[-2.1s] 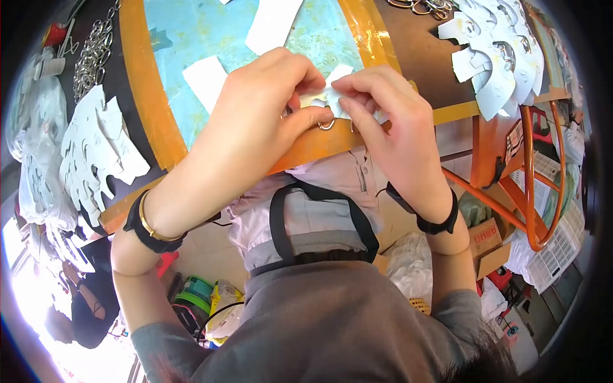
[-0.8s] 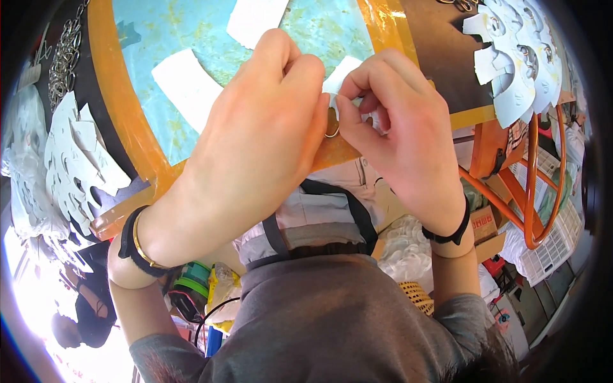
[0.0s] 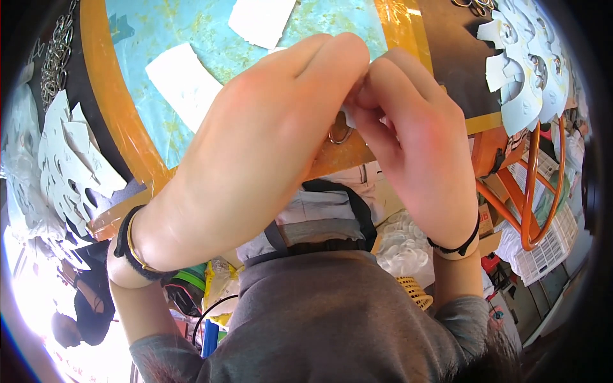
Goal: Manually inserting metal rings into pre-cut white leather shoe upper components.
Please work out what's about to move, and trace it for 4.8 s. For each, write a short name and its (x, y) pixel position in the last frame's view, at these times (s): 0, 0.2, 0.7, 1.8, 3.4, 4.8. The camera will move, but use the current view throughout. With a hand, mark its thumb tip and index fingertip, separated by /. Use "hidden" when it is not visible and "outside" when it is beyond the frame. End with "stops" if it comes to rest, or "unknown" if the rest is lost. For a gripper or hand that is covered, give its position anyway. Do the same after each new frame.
white leather shoe upper piece with metal rings: (347, 113) (342, 109) (330, 99) (325, 96) (330, 105) (353, 98)
left hand: (319, 108)/(334, 90) (314, 107)/(337, 101) (310, 108)/(312, 76) (299, 137)/(318, 122) (323, 93)/(328, 79) (340, 98)/(335, 85)
right hand: (359, 106)/(372, 97) (359, 109)/(372, 100) (363, 120)/(347, 110) (371, 120)/(363, 106) (372, 131)/(355, 112) (387, 130)/(365, 113)

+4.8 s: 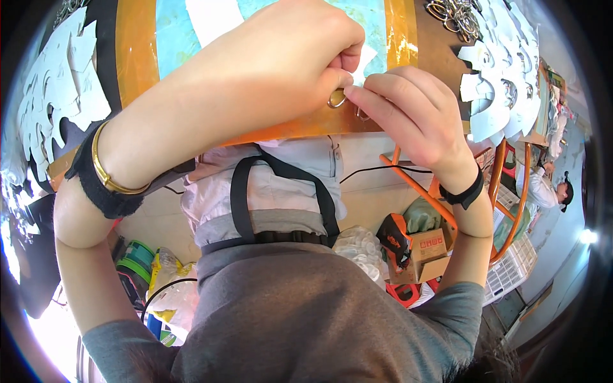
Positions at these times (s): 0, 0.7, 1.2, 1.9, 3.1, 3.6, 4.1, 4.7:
white leather shoe upper piece with metal rings: (354, 77) (355, 78) (338, 78) (342, 71) (340, 75) (340, 73) (323, 69) (339, 68)
left hand: (345, 73)/(343, 62) (353, 65)/(341, 65) (338, 64)/(333, 56) (328, 78)/(318, 64) (332, 65)/(336, 55) (316, 72)/(338, 70) (287, 91)/(323, 82) (302, 97)/(340, 82)
right hand: (375, 113)/(363, 90) (377, 119)/(366, 93) (354, 124)/(357, 105) (350, 127)/(353, 108) (357, 118)/(361, 86) (363, 106)/(359, 83) (351, 117)/(353, 95) (371, 130)/(367, 93)

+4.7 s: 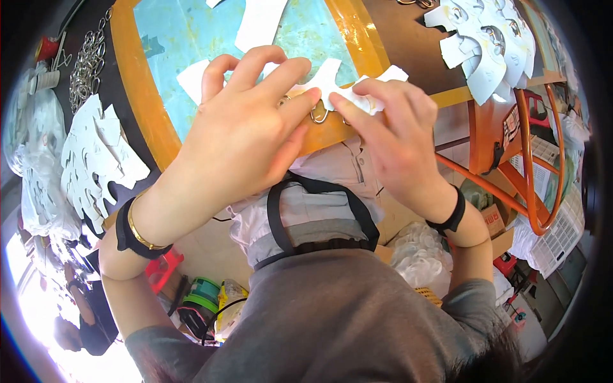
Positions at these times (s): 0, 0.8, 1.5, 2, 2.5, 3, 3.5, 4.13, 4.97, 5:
white leather shoe upper piece with metal rings: (311, 88) (312, 88) (318, 89) (316, 87) (318, 88) (305, 93) (296, 90) (291, 92) (297, 93) (297, 93)
left hand: (289, 123)/(315, 99) (285, 120)/(320, 96) (285, 126)/(320, 102) (296, 143)/(324, 103) (297, 140)/(325, 107) (242, 120)/(282, 91) (273, 138)/(300, 106) (276, 145)/(292, 113) (271, 137)/(301, 109) (270, 136)/(300, 109)
right hand: (364, 130)/(343, 100) (368, 106)/(360, 88) (353, 122)/(345, 103) (345, 132)/(344, 119) (391, 120)/(388, 107) (361, 116)/(357, 97) (329, 131)/(319, 97) (347, 121)/(311, 99) (338, 145)/(325, 103) (335, 148)/(324, 103)

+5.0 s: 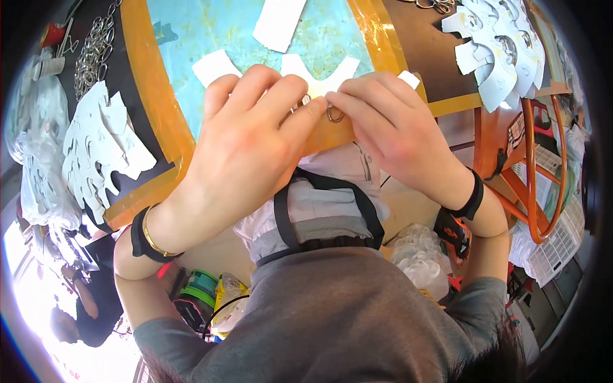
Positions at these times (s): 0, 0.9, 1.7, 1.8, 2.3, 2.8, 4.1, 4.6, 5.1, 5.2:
white leather shoe upper piece with metal rings: (316, 88) (316, 86) (310, 89) (309, 89) (310, 85) (291, 100) (349, 165) (344, 176) (335, 168) (331, 168)
left hand: (285, 130)/(318, 105) (286, 127)/(315, 98) (283, 142)/(315, 113) (283, 137)/(312, 107) (288, 146)/(309, 118) (279, 162)/(298, 142) (321, 160)/(354, 135) (328, 168)/(346, 147) (315, 181)/(331, 160) (323, 179)/(326, 180)
right hand: (348, 145)/(342, 100) (355, 129)/(348, 105) (338, 143)/(332, 95) (349, 146)/(344, 94) (343, 130)/(332, 100) (429, 110)/(431, 89) (383, 166)/(370, 152) (358, 162)/(366, 167) (353, 145)/(355, 158) (347, 147)/(354, 160)

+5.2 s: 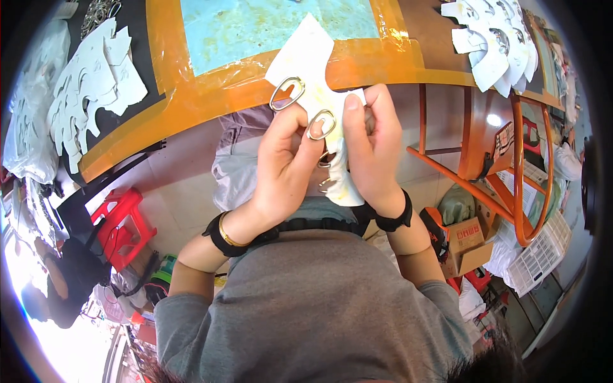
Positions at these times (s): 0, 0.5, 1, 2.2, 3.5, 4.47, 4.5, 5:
white leather shoe upper piece with metal rings: (331, 117) (337, 117) (330, 111) (323, 117) (334, 134) (325, 128) (325, 129) (326, 107)
left hand: (322, 127)/(325, 130) (322, 125)/(327, 114) (297, 122)/(303, 113) (306, 120)/(300, 109) (320, 127)/(346, 120) (322, 137)/(346, 120) (323, 135)/(345, 115) (319, 122)/(295, 112)
right hand: (349, 99)/(354, 115) (348, 103)/(360, 120) (344, 97)/(358, 107) (343, 103)/(343, 106) (337, 135)/(345, 126) (331, 137)/(340, 128) (331, 135)/(341, 126) (345, 109)/(345, 102)

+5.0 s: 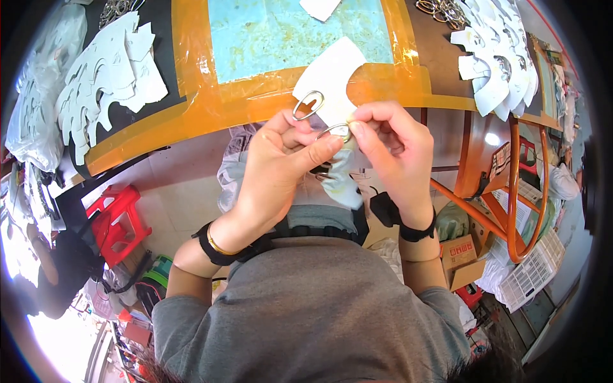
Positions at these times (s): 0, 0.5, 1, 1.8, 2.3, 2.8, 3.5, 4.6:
white leather shoe upper piece with metal rings: (340, 124) (338, 115) (344, 130) (341, 104) (342, 137) (347, 116) (347, 120) (341, 98)
left hand: (333, 138)/(311, 127) (330, 137)/(298, 121) (323, 133)/(321, 115) (331, 128)/(329, 120) (331, 115)/(335, 110) (338, 121)/(336, 107) (336, 140)/(337, 127) (329, 104)/(329, 104)
right hand: (357, 128)/(358, 122) (352, 141)/(356, 131) (353, 143)/(363, 135) (348, 132)/(355, 121) (346, 130)/(358, 118) (353, 122)/(359, 113) (349, 118)/(356, 112) (339, 134)/(356, 123)

